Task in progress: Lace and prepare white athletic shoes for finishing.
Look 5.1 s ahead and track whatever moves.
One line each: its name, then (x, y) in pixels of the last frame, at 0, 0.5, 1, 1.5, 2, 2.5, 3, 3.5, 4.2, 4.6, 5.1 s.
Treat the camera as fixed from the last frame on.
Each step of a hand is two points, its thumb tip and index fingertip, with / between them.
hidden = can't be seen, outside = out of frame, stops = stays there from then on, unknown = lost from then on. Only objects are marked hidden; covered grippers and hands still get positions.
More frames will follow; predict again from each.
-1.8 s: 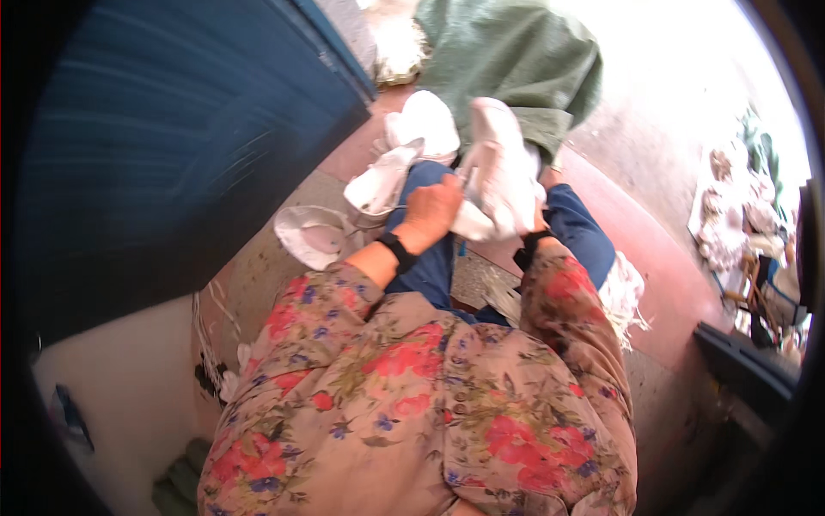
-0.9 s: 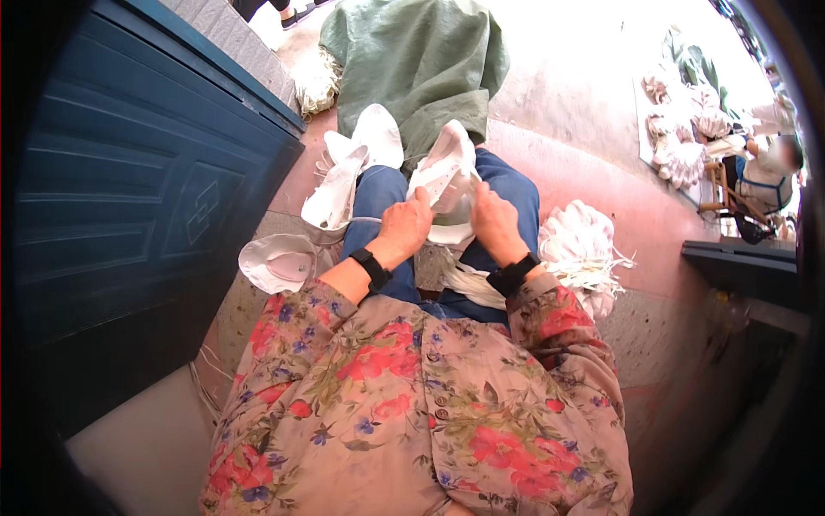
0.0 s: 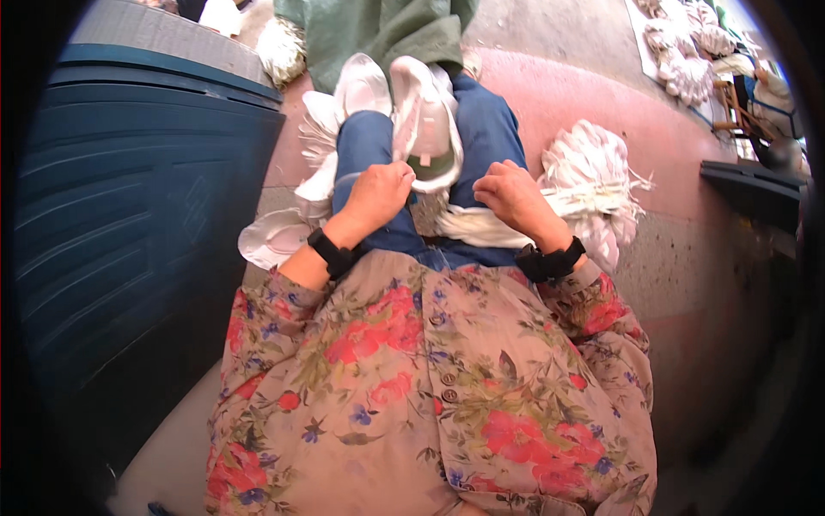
flat white shoelace: hidden (475, 201) (479, 168) (430, 158) (443, 122) (441, 114) (433, 109) (426, 107) (417, 105) (415, 92) (436, 107)
left hand: (412, 174)/(408, 175) (469, 206)/(463, 205) (414, 191)/(415, 200) (405, 139)/(408, 149) (431, 111)/(416, 104) (431, 112)/(421, 109) (429, 108)/(419, 105) (424, 110)/(416, 103) (111, 195)/(114, 191) (86, 243)/(85, 235) (421, 117)/(419, 117)
right hand: (482, 195)/(480, 192) (484, 200)/(486, 199) (545, 155)/(547, 155) (439, 154)/(446, 164) (448, 136)/(455, 134) (451, 116)/(458, 119) (443, 109)/(444, 109) (433, 104)/(432, 95) (553, 141)/(549, 137) (736, 177)/(737, 165) (463, 125)/(459, 127)

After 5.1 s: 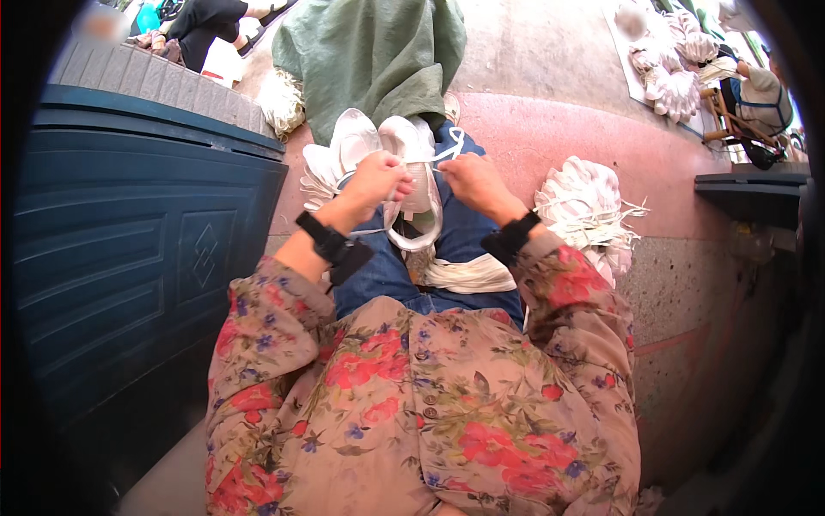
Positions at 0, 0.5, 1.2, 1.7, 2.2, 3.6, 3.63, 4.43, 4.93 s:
flat white shoelace: (423, 160) (425, 160) (417, 163) (440, 144) (435, 146) (429, 161) (425, 161) (497, 196) (401, 168)
left hand: (408, 172)/(407, 171) (418, 166)/(419, 166) (406, 178)/(406, 171) (427, 160)/(431, 156) (419, 173)/(417, 171) (404, 127)/(408, 137) (411, 128)/(406, 135) (403, 125)/(395, 135) (392, 177)/(395, 175)
right hand: (449, 175)/(446, 176) (443, 162)/(441, 160) (428, 163)/(433, 167) (442, 170)/(450, 166) (440, 175)/(435, 153) (415, 216)/(413, 215) (418, 212)/(415, 214) (722, 318)/(721, 302) (415, 170)/(413, 180)

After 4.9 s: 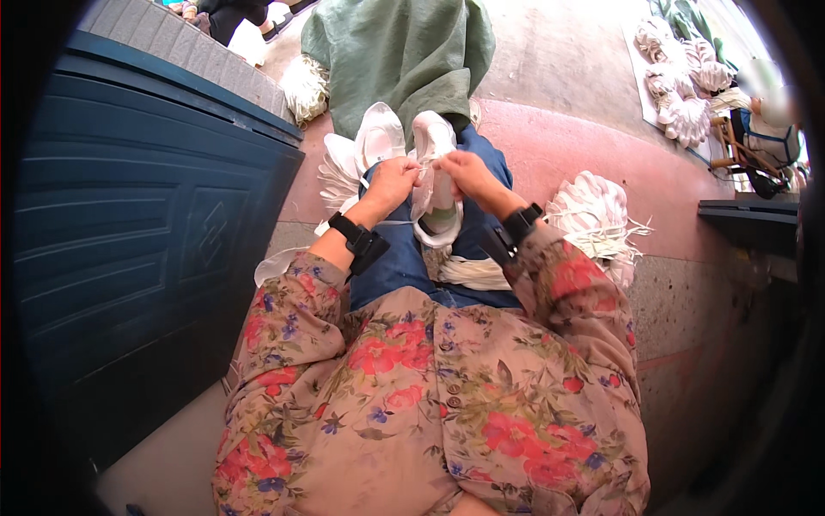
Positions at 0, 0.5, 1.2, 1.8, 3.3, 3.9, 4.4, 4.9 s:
flat white shoelace: (427, 164) (431, 159) (432, 158) (430, 160) (450, 171) (441, 165) (451, 168) (564, 162)
left hand: (416, 172)/(418, 170) (418, 155)/(413, 159) (420, 159)/(418, 161) (437, 170)/(427, 163) (438, 208)/(440, 204) (446, 204)/(444, 205) (429, 143)/(417, 136) (430, 129)/(419, 116)
right hand: (442, 166)/(438, 176) (450, 159)/(439, 168) (450, 156)/(440, 164) (441, 162)/(439, 168) (459, 207)/(461, 212) (454, 198)/(446, 194) (494, 178)/(480, 182) unknown

